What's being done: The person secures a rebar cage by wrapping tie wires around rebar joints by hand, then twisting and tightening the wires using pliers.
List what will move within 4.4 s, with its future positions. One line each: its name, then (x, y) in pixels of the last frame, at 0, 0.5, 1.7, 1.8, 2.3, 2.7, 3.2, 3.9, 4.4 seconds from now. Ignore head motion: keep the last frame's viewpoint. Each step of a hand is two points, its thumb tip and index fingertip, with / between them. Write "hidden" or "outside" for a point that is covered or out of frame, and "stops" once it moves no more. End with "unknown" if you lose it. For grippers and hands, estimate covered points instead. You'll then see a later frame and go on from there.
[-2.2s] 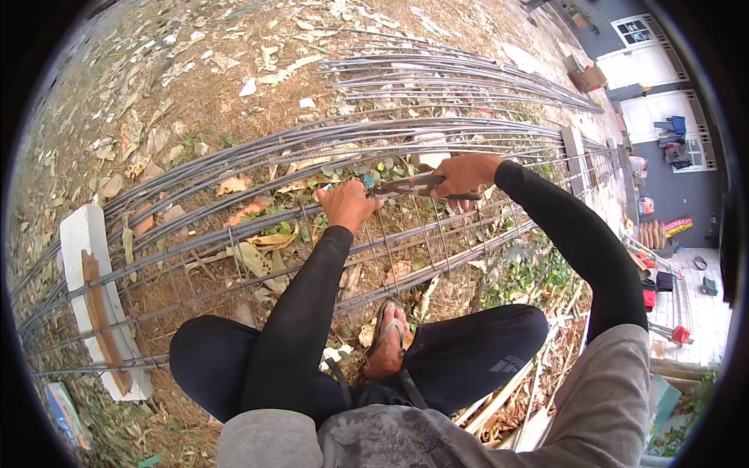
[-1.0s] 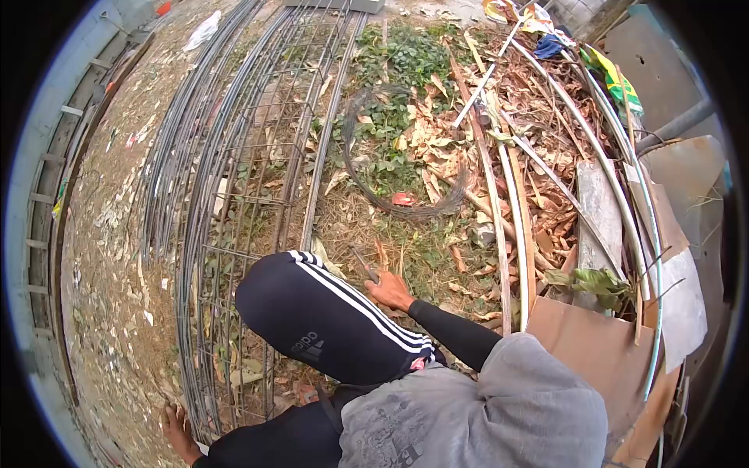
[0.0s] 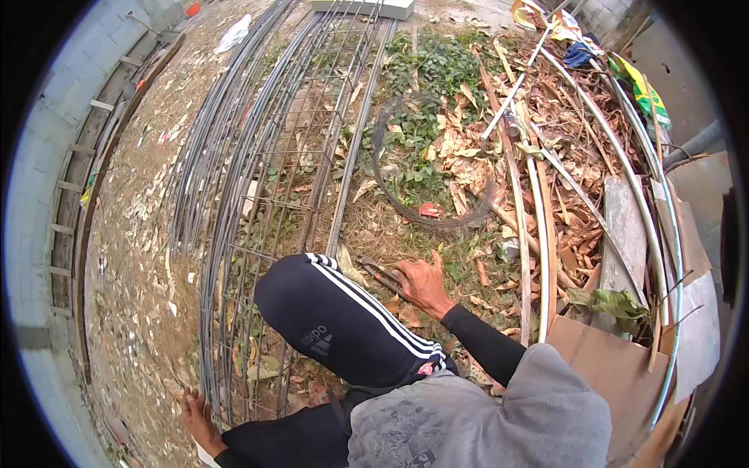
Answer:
thin tie wire piece: hidden hidden hidden hidden (193, 360) (215, 384) (207, 361) (213, 364) (222, 365)
left hand: (186, 396)/(186, 389) (138, 419)/(157, 370) (187, 440)/(189, 429) (180, 446)/(182, 436) (189, 386)/(194, 369) (195, 382)/(199, 365) (214, 371)/(224, 356) (221, 372)/(218, 354) (231, 368)/(235, 353)
right hand: (397, 272)/(400, 265) (151, 388)/(145, 382) (213, 165)/(195, 138) (228, 144)/(221, 122) (203, 356)/(201, 350) (215, 385)/(210, 370) (190, 357)/(188, 341) (197, 360)/(189, 339) (199, 367)/(193, 349)

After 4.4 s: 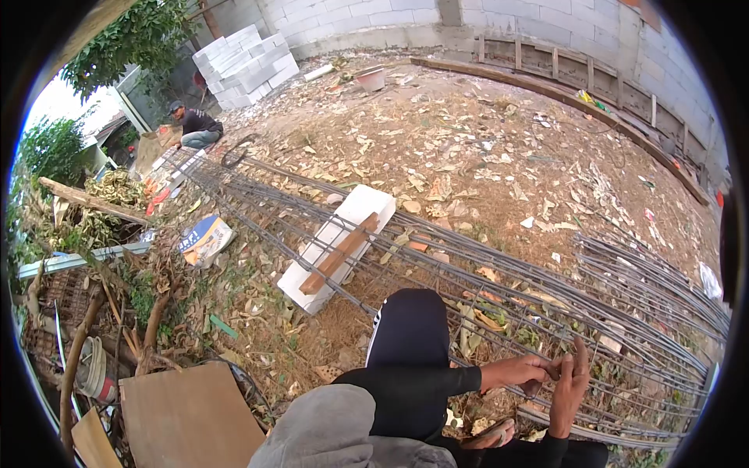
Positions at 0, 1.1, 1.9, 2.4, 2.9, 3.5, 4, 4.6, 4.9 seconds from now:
left hand: (549, 374)/(556, 380) (547, 361)/(553, 365) (547, 361)/(546, 374) (546, 291)/(546, 287) unknown
right hand: (571, 354)/(577, 339) (565, 353)/(568, 340) (568, 349)/(568, 339) (515, 381)/(516, 366) unknown

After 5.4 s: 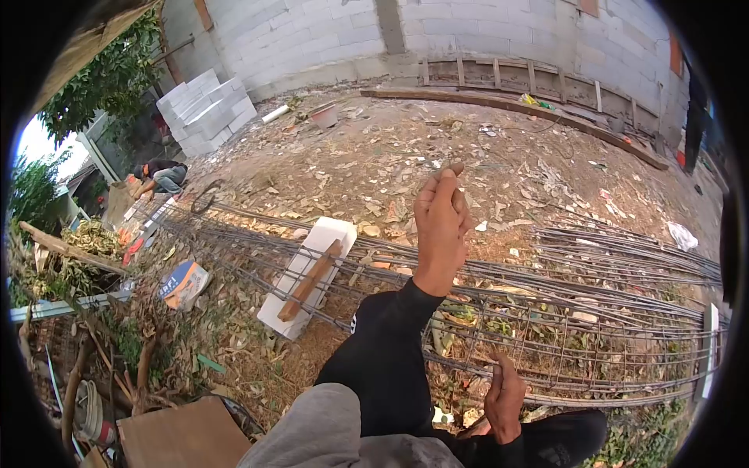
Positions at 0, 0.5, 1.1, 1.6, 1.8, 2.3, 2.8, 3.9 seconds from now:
thin tie wire piece: (459, 193) (539, 282) (544, 299) (555, 310) (551, 308) (531, 328) (507, 313) (584, 313)
left hand: (450, 175)/(461, 173) (527, 250)/(531, 247) (542, 290)/(543, 303) (545, 312)/(542, 314) (544, 311)/(545, 308) (518, 339)/(515, 336) (495, 316)/(493, 315) (556, 314)/(556, 306)
right hand: (500, 367)/(497, 357) (544, 317)/(549, 292) (556, 321)/(554, 301) (570, 319)/(566, 310) (565, 318)/(560, 311) (546, 324)/(546, 330) (529, 314)/(530, 316) (614, 320)/(612, 318)

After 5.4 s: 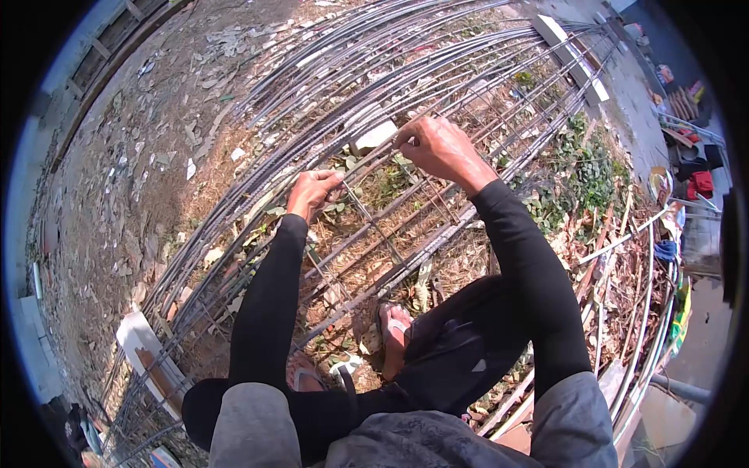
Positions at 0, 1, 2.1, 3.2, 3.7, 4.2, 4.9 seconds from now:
thin tie wire piece: (365, 161) (326, 168) (340, 172) (340, 183) (345, 185) (339, 186) (341, 170)
right hand: (407, 148)/(402, 145) (336, 166)/(339, 162) (336, 168)/(350, 162) (346, 199)/(348, 194) (344, 210)/(348, 209) (323, 213)/(330, 199) (343, 158)/(350, 160)

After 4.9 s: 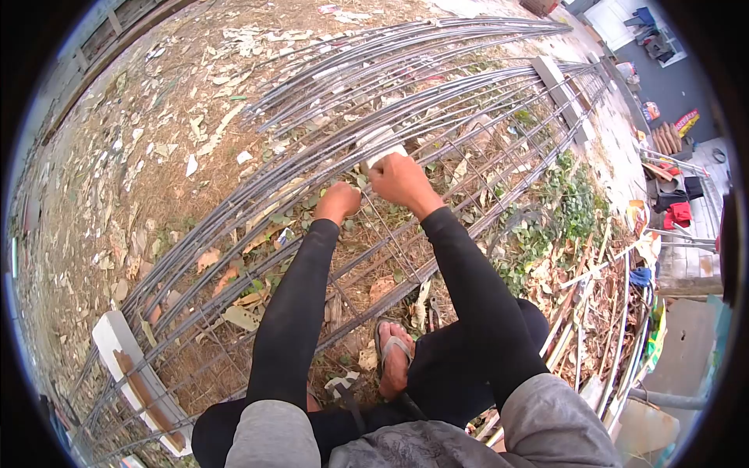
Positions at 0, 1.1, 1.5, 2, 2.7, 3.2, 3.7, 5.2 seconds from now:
metal pliers: hidden hidden hidden hidden hidden hidden (509, 283) (351, 232)
thin tie wire piece: (364, 187) (349, 176) (352, 172) (358, 175) (361, 193) (359, 189) hidden hidden
left hand: (358, 194)/(352, 203) (358, 199)/(357, 194) (365, 195)/(361, 195) (360, 190)/(359, 191) (359, 189)/(359, 191) (359, 197)/(355, 186) (375, 201)/(351, 197) (369, 211)/(344, 199)
right hand: (373, 176)/(377, 179) (332, 144)/(340, 152) (330, 127)/(331, 137) (368, 136)/(367, 146) (436, 334)/(429, 337) (472, 342)/(465, 339) (511, 308)/(504, 300) (385, 288)/(394, 242)

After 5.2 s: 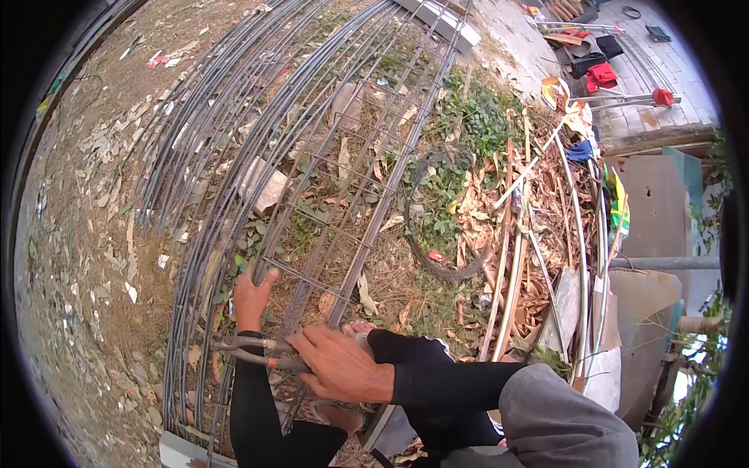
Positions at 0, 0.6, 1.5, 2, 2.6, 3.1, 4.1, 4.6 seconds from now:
metal pliers: (263, 351) (519, 383) (604, 232) (586, 143) (485, 31) (449, 6) (463, 20) (561, 144)
left hand: (275, 275)/(252, 270) outside (381, 400)/(379, 408) (493, 50)/(453, 62) (448, 22)/(417, 6) (436, 34)/(410, 16) (462, 50)/(434, 36) (541, 141)/(514, 158)
right hand: (307, 371)/(294, 340) (523, 401)/(519, 390) (612, 251)/(609, 255) (593, 155)/(591, 162) (486, 30)/(485, 38) (444, 8)/(451, 13) (468, 22)/(464, 25) (570, 151)/(574, 158)

